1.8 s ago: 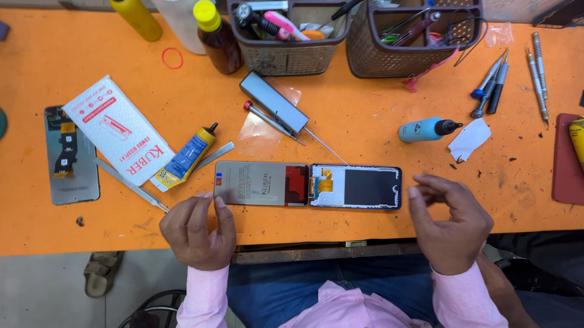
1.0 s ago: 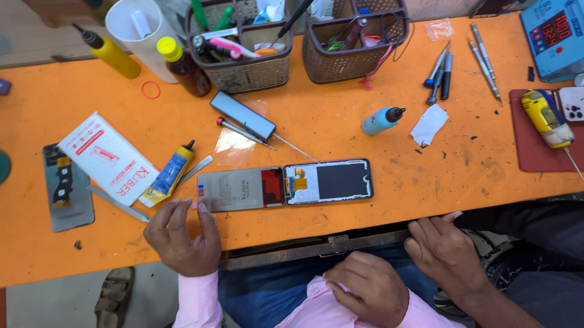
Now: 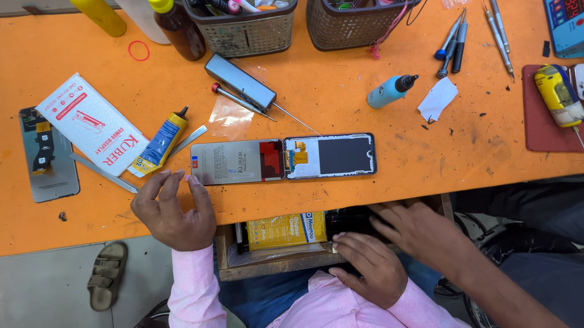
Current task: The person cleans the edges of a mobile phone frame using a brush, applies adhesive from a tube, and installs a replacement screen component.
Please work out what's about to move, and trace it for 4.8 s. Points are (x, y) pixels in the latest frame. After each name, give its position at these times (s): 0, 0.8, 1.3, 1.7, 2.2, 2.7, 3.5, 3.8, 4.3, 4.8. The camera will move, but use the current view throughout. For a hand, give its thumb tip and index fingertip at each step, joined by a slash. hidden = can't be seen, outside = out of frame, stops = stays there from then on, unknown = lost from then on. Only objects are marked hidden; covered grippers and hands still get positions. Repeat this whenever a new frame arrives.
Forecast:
blue and yellow adhesive tube: (161, 143) (161, 143) (161, 143) (161, 143) (161, 143) (161, 143) (156, 151) (137, 163) (293, 228) (306, 172)
wooden drawer: (332, 251) (338, 252) (338, 252) (338, 252) (337, 227) (324, 211) hidden hidden hidden hidden
left hand: (190, 178)/(180, 174) (191, 179)/(181, 175) (192, 180)/(183, 177) (194, 181)/(184, 177) (166, 195)/(156, 183) (169, 183)/(160, 178) (175, 144)/(157, 128) (161, 144)/(141, 136) (296, 240)/(288, 215) (315, 182)/(301, 153)
right hand: (334, 272)/(338, 247) (335, 292)/(339, 281) (335, 292)/(339, 282) (339, 277)/(341, 269) (331, 248)/(336, 241) (330, 219)/(336, 213) (336, 230)/(329, 221) (343, 235)/(334, 221) (366, 237)/(357, 228) (389, 197)/(388, 189)

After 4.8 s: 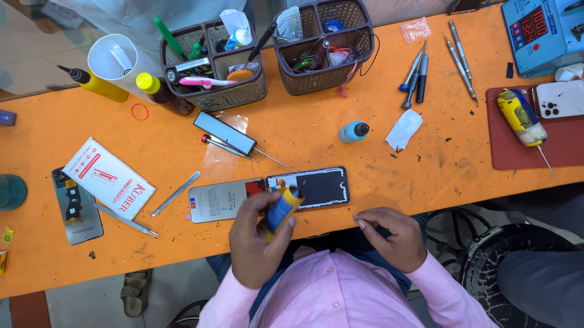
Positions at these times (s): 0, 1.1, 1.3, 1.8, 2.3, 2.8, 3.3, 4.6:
blue and yellow adhesive tube: (280, 211) (301, 145) stops
pink and white toothbrush: (206, 82) (206, 82) (206, 82) (206, 82) (206, 83) (185, 157) (319, 192) (338, 190)
left hand: (288, 220)/(273, 198) (262, 180)/(259, 159) (209, 164)/(196, 150) (186, 121)/(144, 91) (197, 90)/(185, 85) (207, 195)/(189, 203) (306, 205)/(310, 189) (309, 201)/(338, 183)
right hand: (362, 223)/(361, 216) (361, 215)/(361, 210) (360, 214)/(361, 208) (360, 211)/(361, 207) (333, 228)/(346, 192) (327, 226)/(347, 185) stops

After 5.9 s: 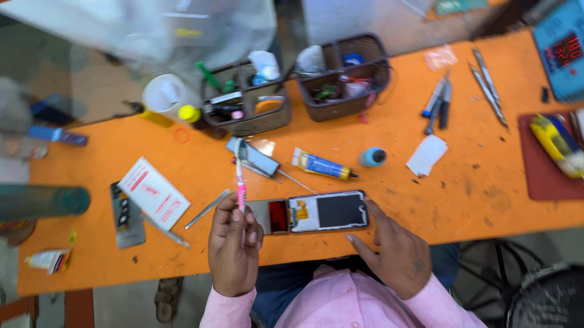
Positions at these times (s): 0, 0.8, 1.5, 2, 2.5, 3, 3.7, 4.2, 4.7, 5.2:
pink and white toothbrush: (242, 194) (343, 255) (336, 267) (325, 250) (338, 257) (345, 252) (349, 250) (351, 243) (329, 223) (310, 223)
left hand: (236, 213)/(238, 195) (333, 268)/(341, 255) (336, 275)/(343, 265) (329, 258)/(322, 227) (346, 266)/(353, 239) (352, 262)/(363, 239) (352, 259)/(362, 236) (350, 254)/(360, 231) (333, 231)/(328, 210) (318, 227)/(306, 212)
right hand: (350, 237)/(370, 198) (369, 243)/(365, 221) (402, 237)/(397, 228) (412, 206)/(414, 198) (413, 204)/(412, 198) (415, 204)/(414, 198) (419, 207)/(418, 200) (418, 207)/(418, 199) (412, 201)/(413, 196) (393, 200)/(395, 190)

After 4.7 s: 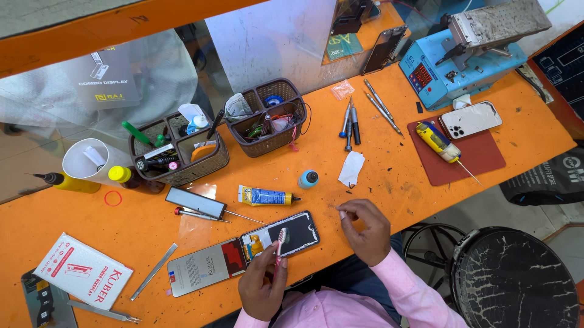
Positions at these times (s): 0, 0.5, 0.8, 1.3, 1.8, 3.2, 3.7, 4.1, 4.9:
pink and white toothbrush: (278, 255) (261, 261) (240, 266) (244, 263) (248, 259) (243, 260) (244, 256) (273, 202) (323, 119)
yellow spray can: hidden hidden hidden hidden hidden (523, 99) (343, 130) (336, 130) (339, 120)
left hand: (284, 262)/(275, 243) (270, 262)/(254, 251) (249, 269)/(229, 259) (251, 266)/(234, 258) (255, 265)/(239, 256) (251, 265)/(234, 258) (251, 263)/(236, 252) (277, 212)/(269, 190) (325, 132)/(319, 106)
right hand: (343, 213)/(341, 209) (328, 217)/(327, 208) (326, 213)/(327, 203) (327, 213)/(327, 203) (326, 212)/(326, 203) (552, 66)/outside (327, 147)/(348, 114) (328, 139)/(381, 95) (339, 132)/(355, 95)

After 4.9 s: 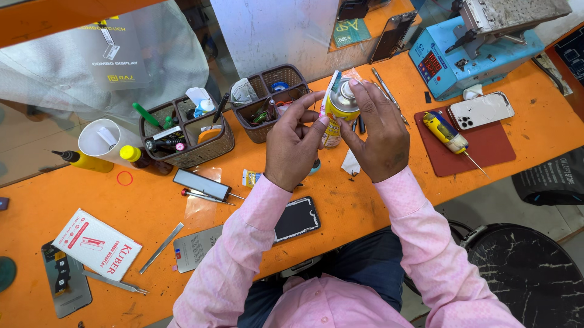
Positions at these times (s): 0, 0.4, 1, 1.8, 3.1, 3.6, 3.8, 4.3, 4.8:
pink and white toothbrush: (324, 108) (324, 108) (324, 109) (181, 264) (169, 281) (249, 277) (273, 283) (293, 269) (303, 264)
yellow spray can: (340, 109) (340, 111) (339, 111) (330, 119) stops
phone frame with attached replacement screen: (278, 225) (278, 225) (278, 225) (278, 225) (223, 242) (226, 243) stops
left hand: (325, 121)/(321, 94) (326, 119)/(323, 93) (327, 120)/(322, 93) (185, 269)/(172, 248) (172, 289)/(158, 269) (254, 287)/(244, 264) (278, 292)/(271, 266) (296, 291)/(292, 267) (304, 285)/(302, 262)
right hand: (340, 121)/(356, 83) (339, 121)/(355, 85) (338, 122)/(354, 86) (265, 260)/(257, 234) (231, 268)/(227, 222) (298, 246)/(279, 215) (300, 245)/(280, 215) stops

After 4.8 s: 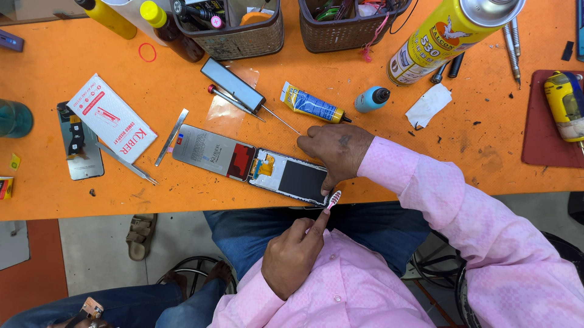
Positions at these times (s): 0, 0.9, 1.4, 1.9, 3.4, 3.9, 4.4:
pink and white toothbrush: (326, 212) (326, 204) (326, 209) (327, 200) (326, 212) (327, 208) (324, 220)
left hand: (319, 233)/(326, 210) (322, 229)/(328, 201) (316, 241)/(325, 210) (321, 227)/(328, 199) (318, 236)/(327, 211) (318, 239)/(325, 212) (316, 244)/(323, 219)

